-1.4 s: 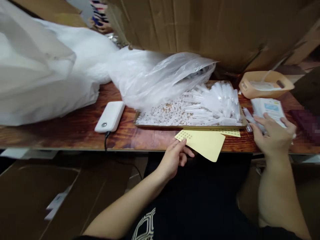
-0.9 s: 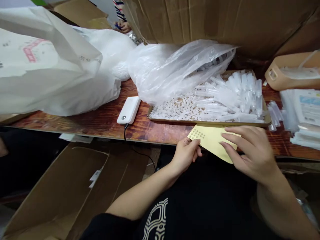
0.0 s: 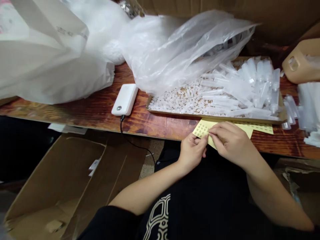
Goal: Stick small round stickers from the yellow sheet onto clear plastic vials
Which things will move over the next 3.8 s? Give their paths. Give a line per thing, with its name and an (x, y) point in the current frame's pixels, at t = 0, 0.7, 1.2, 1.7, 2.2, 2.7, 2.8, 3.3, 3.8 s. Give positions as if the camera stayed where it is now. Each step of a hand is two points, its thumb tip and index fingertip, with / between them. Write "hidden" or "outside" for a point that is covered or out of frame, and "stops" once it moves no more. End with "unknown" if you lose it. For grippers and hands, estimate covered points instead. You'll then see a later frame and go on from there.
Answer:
yellow sticker sheet: (213, 131) (208, 130) (215, 140) (223, 146) stops
clear plastic vial: hidden hidden hidden hidden (217, 97) (214, 145) (214, 148) (219, 142) (240, 152)
left hand: (213, 133)/(206, 140) (210, 135)/(206, 143) (208, 140)/(201, 153) (214, 102)/(220, 98) (223, 90)/(223, 92) (210, 148)/(220, 145) (210, 148)/(222, 141) (217, 145)/(225, 140) (239, 155)/(254, 148)
right hand: (213, 133)/(208, 136) (209, 135)/(210, 139) (224, 135)/(221, 136) (231, 137)/(227, 138) (241, 143)/(240, 142) (230, 159)/(224, 155) (226, 169)/(216, 161) (235, 169)/(228, 151) (254, 170)/(249, 158)

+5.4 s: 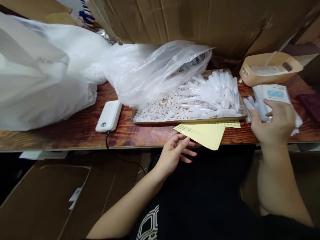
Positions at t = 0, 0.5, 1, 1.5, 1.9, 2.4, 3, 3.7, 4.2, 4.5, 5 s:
yellow sticker sheet: (204, 134) (196, 132) (202, 132) (199, 133) (197, 132) (203, 134) (197, 133) (197, 132) (196, 132) (197, 133) (202, 131)
left hand: (191, 137)/(189, 139) (192, 139)/(193, 138) (201, 137)/(195, 142) (201, 137)/(195, 142) (199, 138)/(198, 141) (198, 139)/(198, 141) (199, 140)/(199, 142) stops
right hand: (249, 112)/(257, 105) (198, 136)/(195, 137) (203, 136)/(200, 142) (202, 138)/(199, 142) (201, 137)/(199, 141) (205, 137)/(200, 140) (198, 139)/(202, 144) (200, 137)/(202, 143) (198, 140)/(204, 145) (198, 138)/(204, 144) (203, 148)/(197, 144)

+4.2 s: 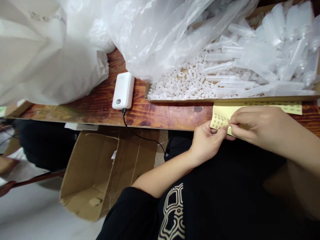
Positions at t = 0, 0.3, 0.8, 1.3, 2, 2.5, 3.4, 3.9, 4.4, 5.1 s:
yellow sticker sheet: (228, 115) (228, 116) (243, 115) (274, 122) (259, 117) (250, 117) (246, 117) (246, 116) (247, 116) (245, 127)
left hand: (239, 125)/(230, 129) (239, 125)/(228, 127) (235, 124)/(229, 129) (241, 131)/(235, 134) (246, 133)/(238, 138) (252, 135)/(237, 141) (253, 138)/(235, 141) (250, 138)/(236, 142) (228, 133)/(225, 144) (209, 81)/(216, 80)
right hand: (230, 126)/(236, 133) (231, 124)/(237, 131) (237, 137)/(228, 132) (256, 139)/(247, 133) (249, 132)/(240, 140) (247, 134)/(238, 143) (248, 134)/(241, 134) (247, 134)/(245, 143) (261, 128)/(257, 134) (252, 129)/(246, 129)

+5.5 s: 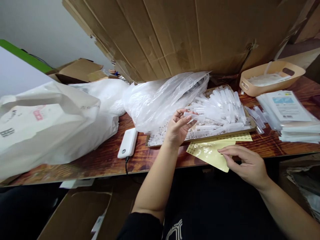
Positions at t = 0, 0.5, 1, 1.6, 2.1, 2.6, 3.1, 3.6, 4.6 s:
clear plastic vial: (190, 117) (200, 148) (204, 156) (205, 156) (206, 154) (202, 154) (259, 131) (250, 106) (250, 106)
left hand: (191, 118)/(186, 113) (195, 151)/(201, 138) (196, 157)/(208, 145) (197, 157)/(208, 145) (199, 156)/(209, 145) (197, 153)/(207, 145) (207, 160)/(206, 158) (217, 159)/(216, 163) (211, 154)/(211, 154)
right hand: (225, 156)/(222, 155) (211, 156)/(202, 156) (213, 169)/(198, 162) (214, 167)/(196, 160) (211, 164)/(200, 160) (206, 158)/(198, 156) (267, 128)/(274, 122) (222, 158)/(216, 147) (213, 151)/(212, 156)

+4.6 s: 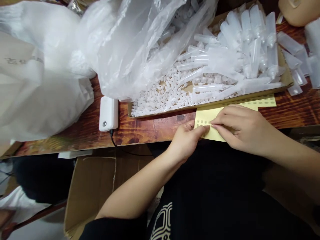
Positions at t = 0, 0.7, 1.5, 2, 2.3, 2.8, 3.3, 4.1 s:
yellow sticker sheet: (215, 122) (208, 120) (212, 119) (218, 123) (220, 127) (215, 127) stops
clear plastic vial: hidden hidden hidden hidden hidden hidden (174, 69) (167, 160)
left hand: (212, 126)/(211, 126) (218, 127)/(211, 131) (214, 129)/(208, 132) (217, 129)/(211, 130) (198, 125)/(190, 123) (181, 84)/(184, 79) (167, 65)/(166, 65) (157, 166)/(186, 146)
right hand: (216, 123)/(212, 129) (212, 125)/(217, 132) (212, 126)/(217, 132) (214, 123)/(216, 128) (230, 127)/(227, 131) (228, 129)/(223, 131) (229, 133)/(225, 137) (192, 166)/(160, 185)

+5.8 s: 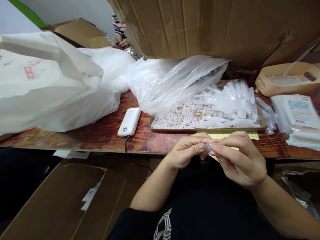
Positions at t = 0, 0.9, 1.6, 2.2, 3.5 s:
yellow sticker sheet: (216, 153) (216, 153) (216, 143) (219, 143) (220, 144)
left hand: (209, 147)/(222, 146) (217, 154)/(213, 158) (212, 142)/(212, 144) (217, 144)/(218, 144) (216, 145)/(216, 146)

